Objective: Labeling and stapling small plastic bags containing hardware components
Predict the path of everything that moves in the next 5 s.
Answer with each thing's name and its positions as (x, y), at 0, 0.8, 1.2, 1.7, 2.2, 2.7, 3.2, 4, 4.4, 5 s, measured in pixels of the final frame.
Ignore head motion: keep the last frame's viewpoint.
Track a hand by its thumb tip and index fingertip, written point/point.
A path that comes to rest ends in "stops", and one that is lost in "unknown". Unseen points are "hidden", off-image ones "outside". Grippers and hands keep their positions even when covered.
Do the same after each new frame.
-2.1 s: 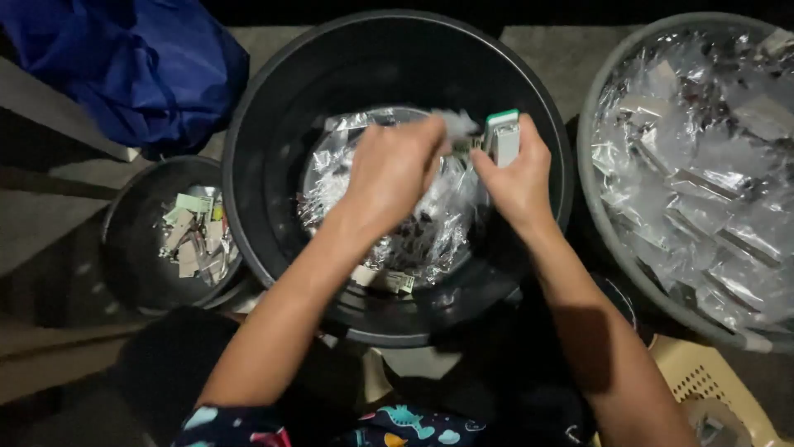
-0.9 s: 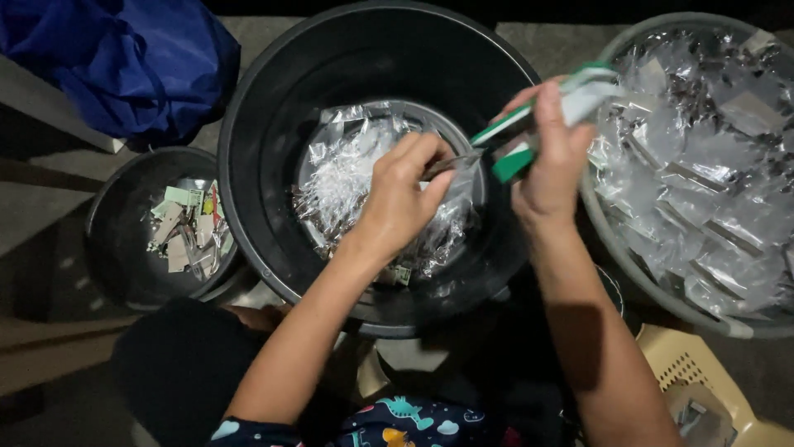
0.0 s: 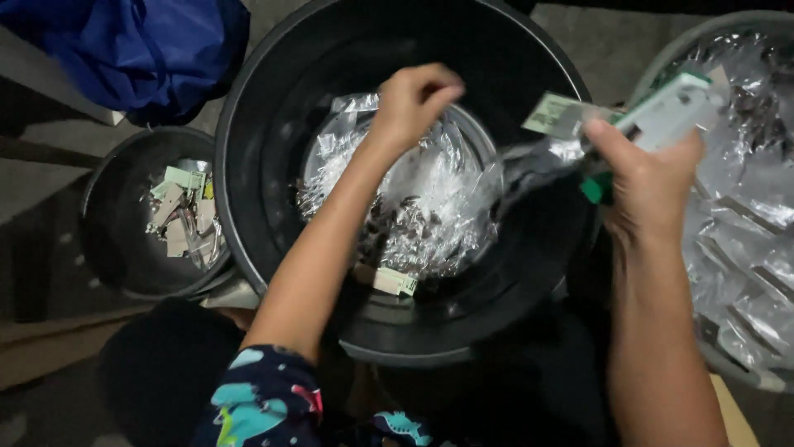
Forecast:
green and white stapler: (651, 124) (649, 131) (596, 142) (556, 143) (586, 166) (564, 167) (513, 130) (629, 121) (645, 127) (587, 138)
bunch of clear bags with label card: (546, 147) (551, 142) (516, 162) (458, 168) (472, 208) (459, 204) (458, 224) (525, 125) (536, 132) (500, 152)
small clear bag of parts: hidden hidden (406, 135) (459, 138) (475, 194) hidden hidden hidden hidden hidden
left hand: (460, 90)/(462, 90) (377, 167)/(385, 171) (410, 152)/(388, 134) (472, 221)/(419, 173) (457, 201)/(472, 167) (459, 205)/(457, 181) (457, 200)/(447, 199) (494, 98)/(490, 84) (393, 160)/(383, 165) (393, 76)/(375, 83)
right hand: (591, 120)/(643, 109) (592, 124)/(635, 118) (535, 157)/(581, 134) (493, 151)/(530, 132) (512, 176)/(551, 161) (489, 175)/(532, 158) (493, 94)/(499, 143) (569, 116)/(627, 99) (590, 127)/(653, 119) (534, 146)/(565, 129)

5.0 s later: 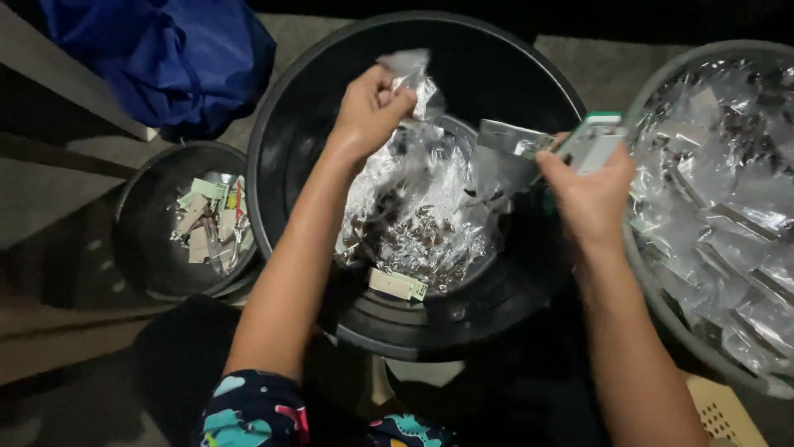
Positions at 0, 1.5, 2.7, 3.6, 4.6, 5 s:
green and white stapler: (588, 145) (539, 152) (580, 157) (512, 137) (490, 198) (519, 186)
bunch of clear bags with label card: (509, 159) (460, 175) (454, 205) (465, 229) (457, 197) (461, 208)
small clear bag of parts: (407, 99) (490, 142) hidden hidden hidden hidden
left hand: (412, 93)/(396, 98) (471, 217)/(476, 179) (461, 188)/(438, 163) (470, 202)/(455, 201) (461, 214)/(422, 146) (439, 198)/(436, 201)
right hand: (540, 153)/(567, 138) (473, 163)/(506, 149) (536, 123)/(555, 121) (495, 105)/(500, 146) (467, 208)/(484, 194) (488, 199)/(506, 189)

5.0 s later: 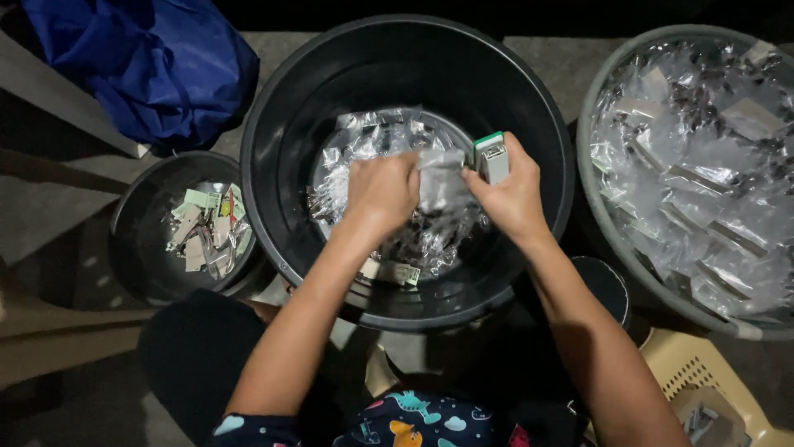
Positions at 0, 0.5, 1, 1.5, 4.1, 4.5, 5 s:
green and white stapler: (491, 158) (486, 162) (487, 180) (495, 166) hidden (542, 143) (512, 136)
bunch of clear bags with label card: (442, 184) (435, 181) (433, 170) (451, 215) hidden hidden hidden
second bunch of clear bags with label card: hidden hidden hidden hidden hidden (396, 238) (456, 138)
left hand: (421, 176)/(419, 181) (442, 186)/(426, 144) (461, 186)/(373, 71) (452, 187)/(451, 180) (386, 272)/(385, 267) (379, 240)/(385, 243) (380, 102)/(382, 103)
right hand: (465, 173)/(480, 161) (449, 187)/(470, 169) (458, 190)/(469, 171) (459, 195)/(477, 174) (608, 151)/(612, 159) (500, 158)/(522, 140) (475, 151)/(501, 134)

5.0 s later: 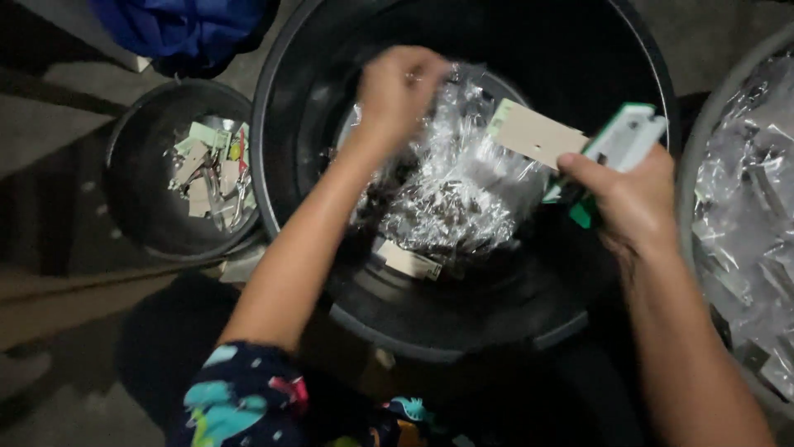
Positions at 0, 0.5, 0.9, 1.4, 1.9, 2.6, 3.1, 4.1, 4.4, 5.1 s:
green and white stapler: (617, 149) (605, 163) (497, 203) (544, 172) (611, 192) (612, 164) (616, 205) (589, 159) (608, 146) (774, 143)
second bunch of clear bags with label card: (537, 134) (520, 172) (460, 233) (491, 166) (534, 203) (494, 190) (512, 235) (503, 243) (508, 232) (631, 138)
left hand: (445, 65)/(448, 66) (382, 108)/(382, 106) (387, 103)/(390, 104) (504, 169)/(497, 151) (518, 187)/(532, 184) (458, 239)/(422, 210) (530, 228)/(539, 196) (501, 220)/(486, 221) (524, 218)/(520, 215) (443, 121)/(434, 119)
right hand: (561, 160)/(599, 139) (557, 189)/(589, 163) (477, 231)/(491, 196) (486, 196)/(519, 171) (542, 199)/(580, 171) (528, 177)/(560, 154) (531, 217)/(575, 193) (592, 121)/(569, 160) (602, 110)/(583, 141) (689, 130)/(754, 119)

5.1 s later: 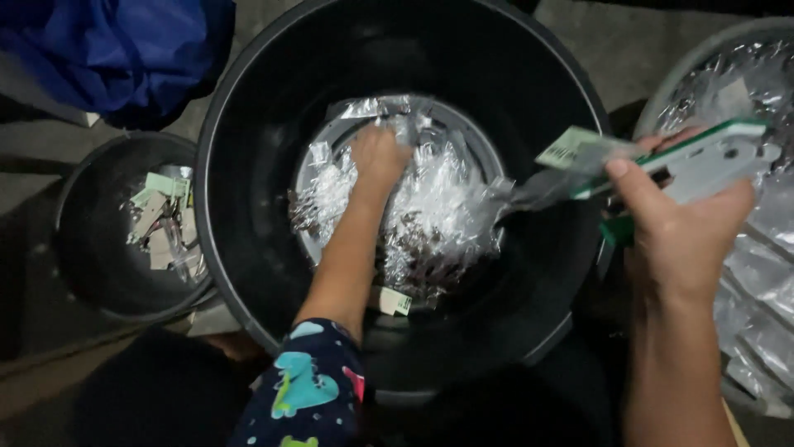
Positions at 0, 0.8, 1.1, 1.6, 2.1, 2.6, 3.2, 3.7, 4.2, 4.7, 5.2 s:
green and white stapler: (689, 168) (520, 162) (608, 184) (592, 227) (524, 165) (636, 161) (653, 168) (596, 168) (552, 190) (570, 209) (611, 257)
second bunch of clear bags with label card: (564, 168) (454, 208) (463, 216) (453, 274) (462, 279) (528, 159) (541, 152) (494, 167) (453, 194) (462, 254) (461, 312)
small clear bag of parts: hidden hidden hidden hidden hidden hidden hidden (363, 76) (452, 118) (486, 190) (494, 266)
left hand: (401, 150)/(393, 148) (434, 222)/(413, 218) (452, 248)/(379, 143) (435, 266)/(461, 261) (458, 251)/(448, 248) (531, 146)/(546, 121) (357, 146)/(366, 155) (352, 69)/(346, 74) (418, 105)/(413, 109) (453, 230)/(447, 233) (502, 280)/(507, 265)
right hand: (614, 158)/(669, 145) (461, 182)/(501, 160) (514, 193)/(544, 185) (508, 239)/(556, 203) (503, 126)/(514, 179) (575, 156)/(633, 139) (592, 161)/(642, 149) (536, 174)/(565, 160) (490, 204)/(519, 182) (487, 209)/(528, 191) (506, 254)/(553, 246)

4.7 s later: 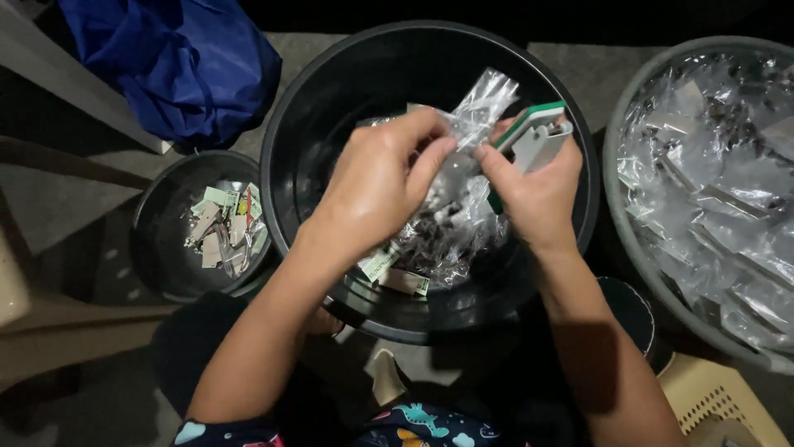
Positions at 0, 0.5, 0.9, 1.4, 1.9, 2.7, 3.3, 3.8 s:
green and white stapler: (533, 140) (550, 144) (533, 148) (520, 97) (510, 108) (528, 171) (522, 166) (540, 177)
second bunch of clear bags with label card: (459, 174) (457, 188) (446, 189) (458, 208) (458, 205) (462, 191) (461, 189) (473, 217)
small clear bag of parts: (471, 124) (475, 151) hidden hidden hidden hidden hidden hidden
left hand: (450, 142)/(447, 149) (476, 144)/(478, 132) (452, 167)/(463, 148) (467, 175)/(461, 155) (457, 178)/(451, 173) (449, 171)/(424, 155) (440, 189)/(442, 165) (464, 208)/(470, 113)
right hand: (476, 149)/(503, 131) (485, 154)/(514, 144) (471, 162)/(503, 140) (499, 65)/(514, 109) (487, 81)/(499, 118) (480, 185)/(504, 165) (490, 187)/(511, 168) (500, 202)/(515, 178)

